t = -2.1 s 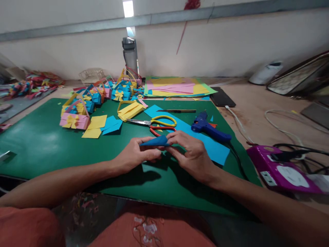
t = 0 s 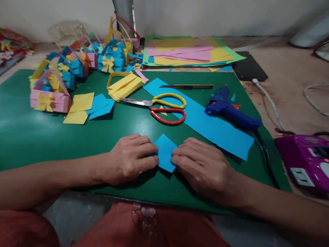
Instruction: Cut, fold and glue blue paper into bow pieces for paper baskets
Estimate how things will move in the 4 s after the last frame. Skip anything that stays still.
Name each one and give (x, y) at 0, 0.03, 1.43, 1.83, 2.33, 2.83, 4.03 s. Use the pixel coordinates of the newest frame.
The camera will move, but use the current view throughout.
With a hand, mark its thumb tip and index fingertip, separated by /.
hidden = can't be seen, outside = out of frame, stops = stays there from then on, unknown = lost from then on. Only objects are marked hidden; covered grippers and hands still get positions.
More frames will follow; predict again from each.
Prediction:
small blue paper square: (166, 152) (166, 152) (165, 149) (164, 150) (161, 144) stops
left hand: (155, 162)/(157, 162) (155, 162)/(157, 162) (153, 150)/(159, 155) (158, 160)/(156, 159) (154, 145)/(148, 151) (155, 141)/(157, 132) (158, 179)/(167, 165)
right hand: (176, 161)/(172, 164) (176, 160)/(172, 164) (179, 155)/(174, 160) (173, 157)/(171, 162) (169, 142)/(174, 150) (169, 139)/(177, 147) (172, 135)/(177, 143)

